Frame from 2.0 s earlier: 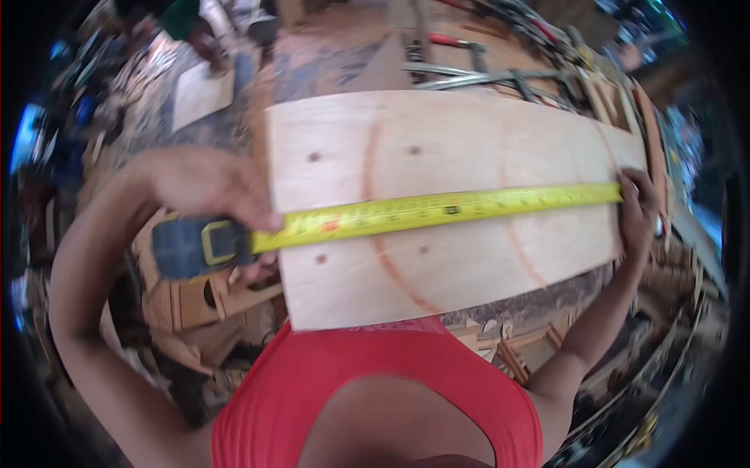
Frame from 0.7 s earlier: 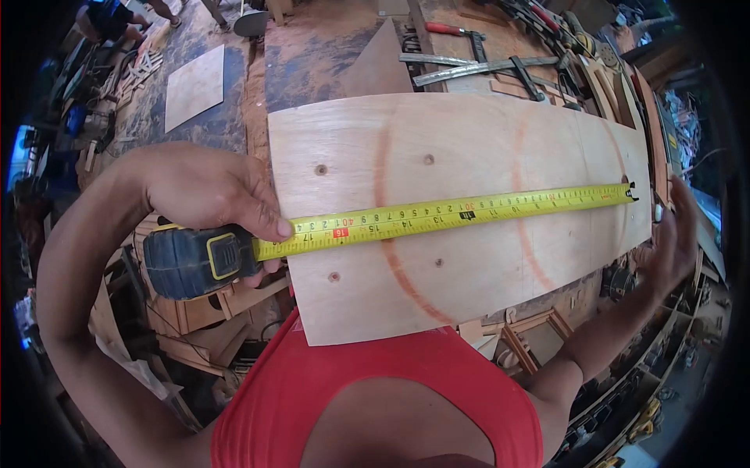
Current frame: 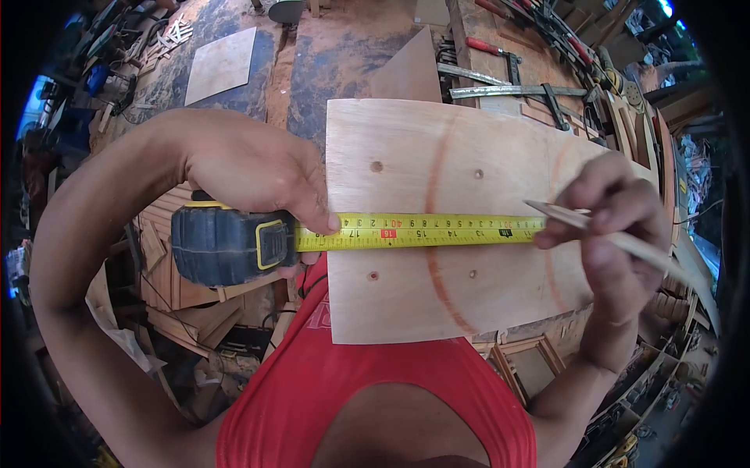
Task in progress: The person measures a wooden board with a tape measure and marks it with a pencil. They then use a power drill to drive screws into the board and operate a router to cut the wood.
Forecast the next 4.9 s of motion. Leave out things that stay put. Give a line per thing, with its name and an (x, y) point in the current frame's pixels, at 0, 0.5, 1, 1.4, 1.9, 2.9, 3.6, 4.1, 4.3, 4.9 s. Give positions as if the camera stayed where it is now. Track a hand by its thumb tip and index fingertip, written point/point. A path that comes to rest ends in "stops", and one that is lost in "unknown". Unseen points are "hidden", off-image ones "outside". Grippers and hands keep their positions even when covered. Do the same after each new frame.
black and yellow tape measure: (232, 243) (235, 256) (234, 265) (237, 264) (238, 266) (238, 266) (237, 265) (239, 267) (239, 268) (178, 291)
wooden pencil: (615, 240) (544, 186) (543, 196) (541, 201) (536, 207) (537, 210) (541, 199) (544, 205) (543, 204) (632, 285)
left hand: (335, 227)/(308, 250) (335, 241)/(308, 259) (334, 248)/(309, 263) (339, 251)/(315, 264) (345, 253)/(318, 269) (345, 251)/(318, 268) (327, 248)/(301, 259) (340, 248)/(315, 260) (342, 250)/(318, 260) (221, 301)/(264, 185)
right hand: (595, 243)/(592, 212) (462, 215)/(485, 209) (458, 226)/(480, 220) (450, 228)/(469, 224) (443, 237)/(465, 230) (439, 235)/(465, 231) stops

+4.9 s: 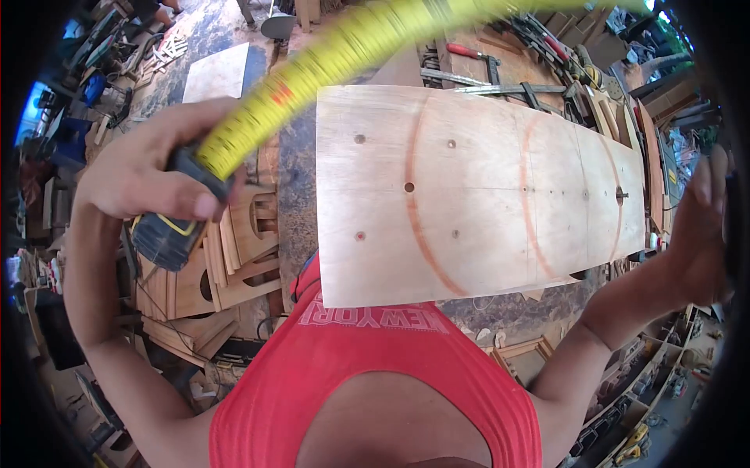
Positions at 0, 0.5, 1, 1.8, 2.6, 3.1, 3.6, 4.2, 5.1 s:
black and yellow tape measure: (178, 216) (216, 298) (214, 241) (210, 255) (254, 193) (256, 190) (262, 192) (256, 209) (260, 210)
wooden pencil: (604, 206) (668, 264) (633, 311) (652, 241) (614, 230) (623, 228) (622, 228) (597, 164) (510, 151)
left hand: (217, 211)/(262, 141) (243, 248)/(270, 240) (293, 227)/(283, 251) (276, 230)/(277, 253) (340, 186)/(316, 222) (343, 185)/(335, 209) (350, 190)/(342, 212) (355, 198)/(346, 221) (366, 204)/(349, 222)

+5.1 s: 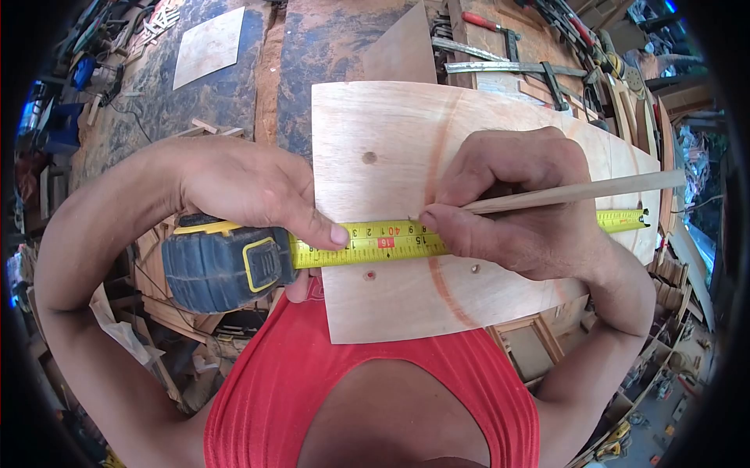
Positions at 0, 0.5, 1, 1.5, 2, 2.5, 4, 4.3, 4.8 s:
black and yellow tape measure: (227, 267) (226, 270) (228, 272) (228, 276) (228, 280) (230, 282) (158, 297) (158, 270) (397, 327)
wooden pencil: (551, 195) (552, 201) (552, 204) (553, 206) (553, 209) (555, 210) hidden hidden outside
left hand: (358, 266)/(339, 261) (355, 256)/(342, 259) (349, 249)/(327, 265) (335, 252)/(332, 254) (347, 257)/(349, 245) (346, 261)/(347, 247) (164, 344)/(167, 137) (130, 267)/(132, 194) (416, 317)/(416, 310)

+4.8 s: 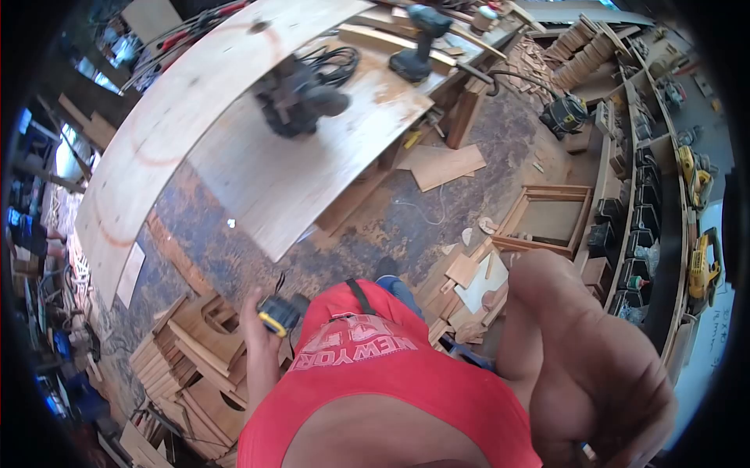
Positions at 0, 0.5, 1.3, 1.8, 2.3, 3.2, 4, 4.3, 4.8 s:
black and yellow tape measure: (281, 314) (433, 196) (479, 78) (465, 39) (452, 34) (452, 34) (452, 34) (452, 34) hidden
wooden pencil: (589, 453) (692, 222) hidden hidden hidden hidden hidden hidden hidden
grey cordless drill: (420, 42) (420, 42) (420, 42) (420, 42) (420, 42) (425, 36) (423, 173) (366, 193) (86, 177)
small black screw: hidden hidden hidden hidden hidden hidden (392, 314) (305, 336) (97, 282)
left hand: (258, 290)/(266, 286) (437, 155)/(435, 164) (466, 64)/(454, 65) (408, 61)/(395, 67) (323, 30)/(316, 31) (379, 29)/(371, 35) (391, 336)/(382, 324) (307, 347)/(299, 341) (104, 294)/(87, 277)

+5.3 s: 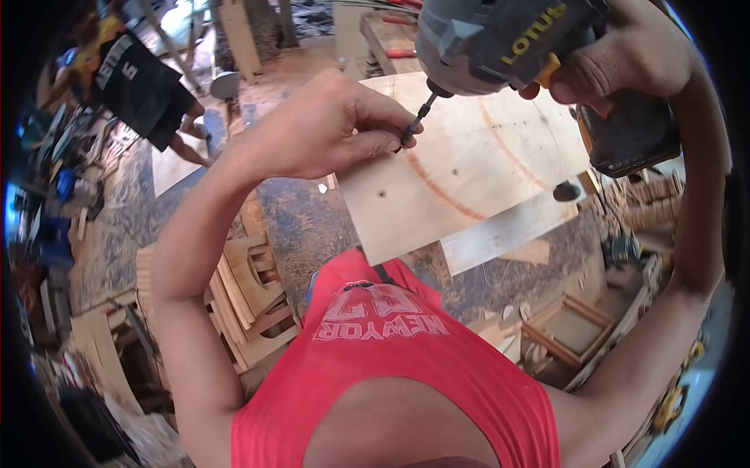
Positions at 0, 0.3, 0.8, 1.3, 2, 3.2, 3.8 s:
grey cordless drill: (533, 58) (499, 35) (468, 36) (474, 41) (465, 38) hidden hidden
left hand: (389, 144)/(403, 134) (393, 137)/(408, 131) (387, 135)/(403, 132) (384, 134)/(399, 133) (384, 136)/(397, 133) (283, 57)/(296, 21) (270, 112)/(303, 71)
right hand: (557, 118)/(492, 64) (539, 82)/(483, 49) (530, 102)/(470, 51) (534, 116)/(475, 68) (527, 107)/(470, 64) unknown

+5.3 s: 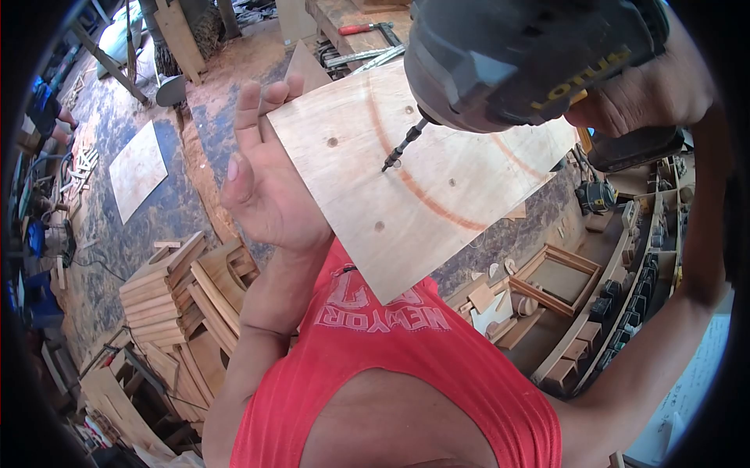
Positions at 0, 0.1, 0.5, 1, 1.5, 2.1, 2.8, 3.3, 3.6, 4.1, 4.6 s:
grey cordless drill: hidden hidden hidden hidden (534, 76) (539, 70) (720, 191) (643, 240) (606, 186) (574, 129) (568, 124)
left hand: (224, 162)/(256, 83) (225, 162)/(257, 83) (224, 165)/(254, 86) (232, 164)/(256, 93) (276, 142)/(286, 86) (373, 177)/(379, 133) (292, 150)/(300, 131) (184, 266)/(196, 233) (308, 306)/(316, 293) (422, 308)/(418, 303) (420, 295)/(416, 284)

